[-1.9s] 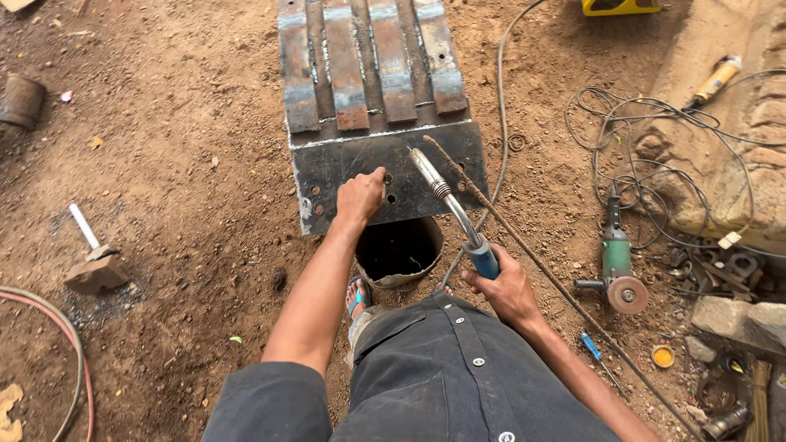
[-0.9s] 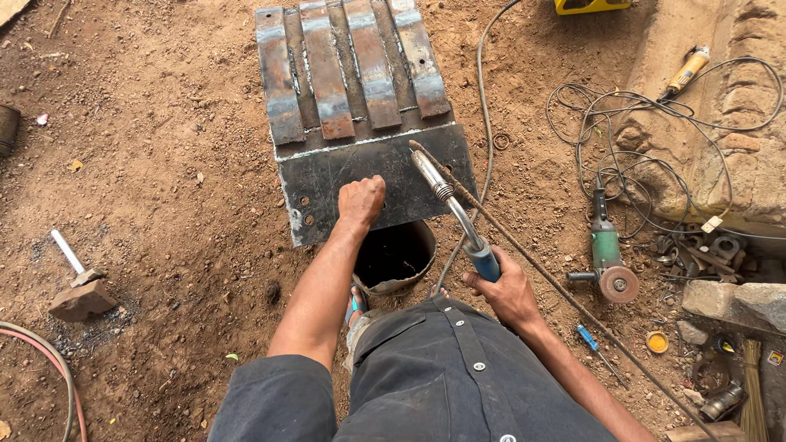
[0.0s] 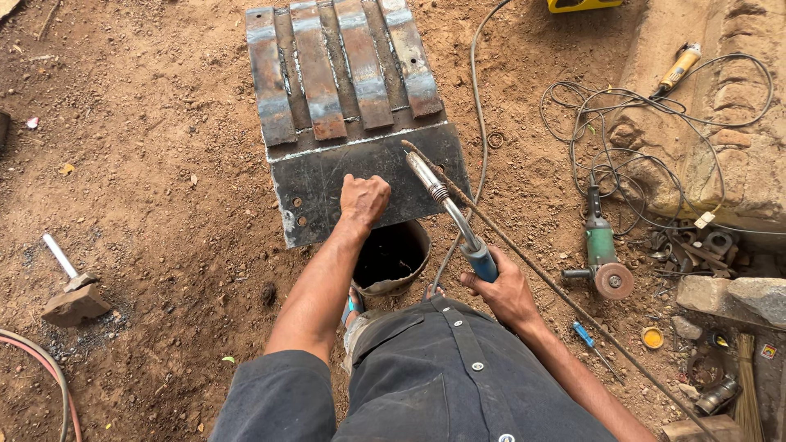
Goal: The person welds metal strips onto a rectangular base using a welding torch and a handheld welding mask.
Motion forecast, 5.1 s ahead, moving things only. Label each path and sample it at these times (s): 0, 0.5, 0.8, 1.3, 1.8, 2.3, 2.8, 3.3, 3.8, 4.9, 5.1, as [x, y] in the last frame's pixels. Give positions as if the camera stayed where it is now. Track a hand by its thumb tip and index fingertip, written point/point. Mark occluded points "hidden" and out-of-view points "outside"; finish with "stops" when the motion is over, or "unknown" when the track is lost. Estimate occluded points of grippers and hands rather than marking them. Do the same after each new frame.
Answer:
blue-handled welding torch: [474, 247] [475, 248] [473, 247] [470, 249] [478, 252] [463, 250] [460, 220] [470, 203] stops
left hand: [377, 190]/[374, 195] [375, 189]/[370, 191] [374, 194]/[370, 193] [367, 185]/[365, 192] [369, 185]/[368, 194] [376, 184]/[372, 187] [309, 235]/[317, 234] [283, 239]/[310, 236] [421, 93]/[458, 94] [388, 98]/[438, 97] [409, 102]/[459, 105]
right hand: [460, 278]/[474, 254] [463, 276]/[475, 253] [460, 276]/[473, 253] [459, 281]/[470, 254] [463, 280]/[476, 255] [442, 278]/[458, 257] [436, 236]/[448, 228] [473, 200]/[461, 213] [472, 193]/[462, 210] stops

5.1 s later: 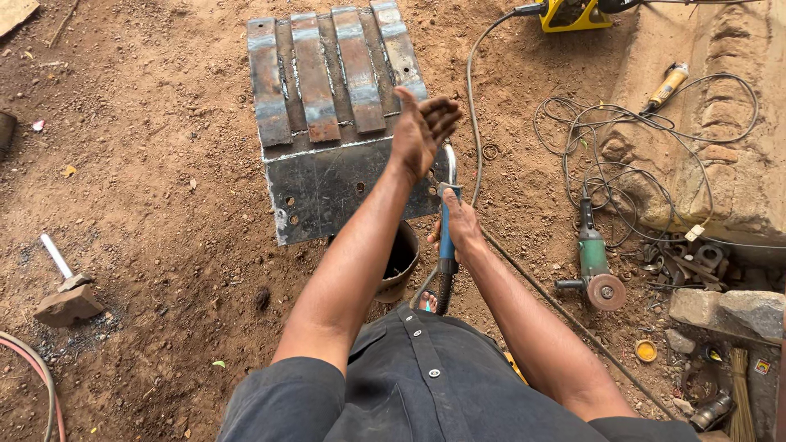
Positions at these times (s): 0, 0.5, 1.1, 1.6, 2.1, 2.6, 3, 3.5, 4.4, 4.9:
blue-handled welding torch: [448, 193] [451, 191] [456, 195] [451, 192] [459, 196] [462, 193] [462, 193] [458, 192] [405, 200] [323, 197]
left hand: [391, 92]/[443, 98] [406, 161]/[416, 177] [459, 215]/[473, 221] [451, 223]/[466, 224] [422, 200]/[429, 216] [399, 97]/[442, 104] [434, 99]/[483, 107] [420, 101]/[470, 109] [195, 339]/[234, 318] [113, 203]/[170, 172]
right hand: [450, 188]/[444, 206] [450, 188]/[444, 208] [453, 186]/[451, 195] [451, 186]/[449, 204] [457, 192]/[454, 211] [461, 191]/[458, 205] [458, 189]/[456, 201] [457, 186]/[454, 200] [402, 203]/[408, 218] [313, 201]/[334, 213]

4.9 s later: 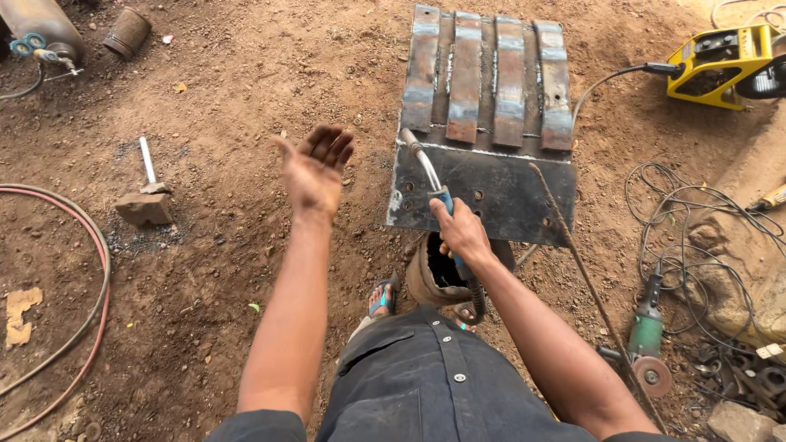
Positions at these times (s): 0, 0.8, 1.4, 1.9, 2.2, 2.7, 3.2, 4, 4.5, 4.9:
blue-handled welding torch: [441, 199] [437, 195] [437, 194] [455, 218] [473, 215] [473, 215] [475, 215] [484, 202] [549, 243] [564, 246]
black handheld welding mask: hidden hidden hidden hidden hidden outside outside outside [775, 118] [686, 112]
left hand: [266, 138]/[323, 127] [376, 100]/[436, 103] [367, 105]/[428, 108] [279, 135]/[336, 120] [333, 120]/[393, 115] [426, 115]/[485, 122] [435, 124]/[490, 130] [636, 142]/[612, 114] [641, 114]/[625, 131] [538, 125]/[524, 148]
right hand: [433, 200]/[442, 217] [430, 195]/[439, 212] [432, 193]/[439, 212] [448, 218]/[451, 231] [469, 215]/[468, 232] [469, 216]/[469, 232] [471, 216]/[472, 233] [485, 230]/[480, 237] [549, 243]/[536, 254] [571, 244]/[550, 260]

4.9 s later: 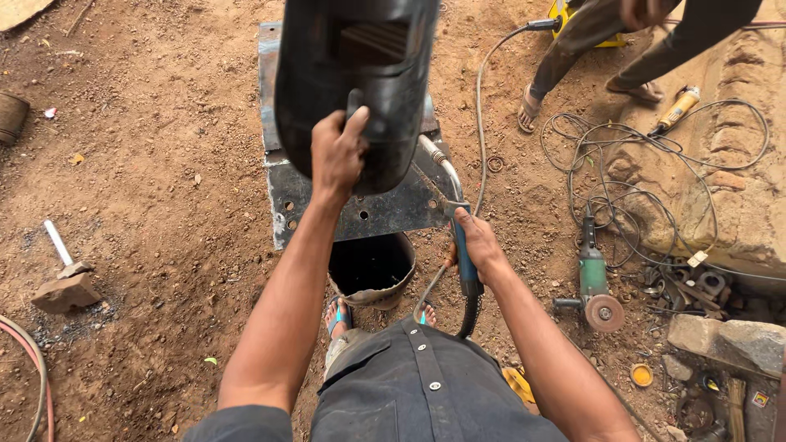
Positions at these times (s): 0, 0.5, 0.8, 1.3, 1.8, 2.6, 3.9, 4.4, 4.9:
blue-handled welding torch: [458, 211] [454, 203] [456, 209] [461, 232] stops
black handheld welding mask: [357, 71] [345, 120] [394, 155] [413, 155] stops
left hand: [364, 107]/[365, 132] [354, 162]/[354, 184] [386, 194]/[373, 209] [403, 195]/[395, 212] [403, 196]/[395, 213] [402, 198]/[394, 215] [401, 188]/[389, 208] stops
right hand: [461, 207]/[452, 228] [456, 197]/[450, 221] [456, 196]/[453, 221] [459, 194]/[456, 223] [462, 198]/[458, 223] [461, 195]/[459, 221] stops

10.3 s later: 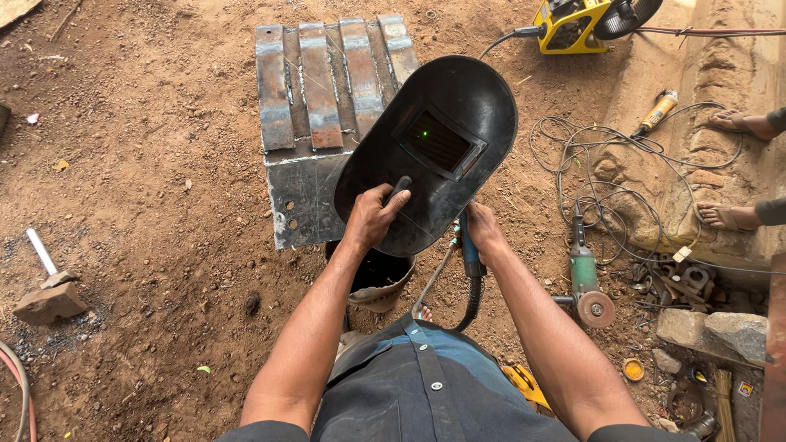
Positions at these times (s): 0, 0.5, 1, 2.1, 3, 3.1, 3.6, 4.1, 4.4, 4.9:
blue-handled welding torch: [465, 228] [467, 229] [467, 230] [469, 228] [469, 229] [469, 229] [469, 228] [477, 203] [472, 201] [482, 194]
black handheld welding mask: [426, 155] [427, 156] [427, 157] [429, 158] [431, 160] [430, 159] [430, 161] [251, 118] [249, 116] [284, 108]
left hand: [408, 193]/[399, 208] [408, 193]/[399, 208] [409, 193]/[400, 208] [410, 195]/[401, 211] [412, 196]/[402, 211] [411, 196]/[404, 210] [411, 197]/[402, 211] [273, 152]/[287, 158] [269, 157]/[276, 168] [303, 153]/[305, 163]
right hand: [470, 196]/[463, 218] [471, 192]/[464, 218] [471, 193]/[464, 219] [475, 193]/[467, 219] [477, 195]/[465, 218] [478, 197]/[466, 217] [477, 195]/[466, 217] [480, 197]/[474, 216] [476, 195]/[466, 211] [483, 190]/[476, 208]

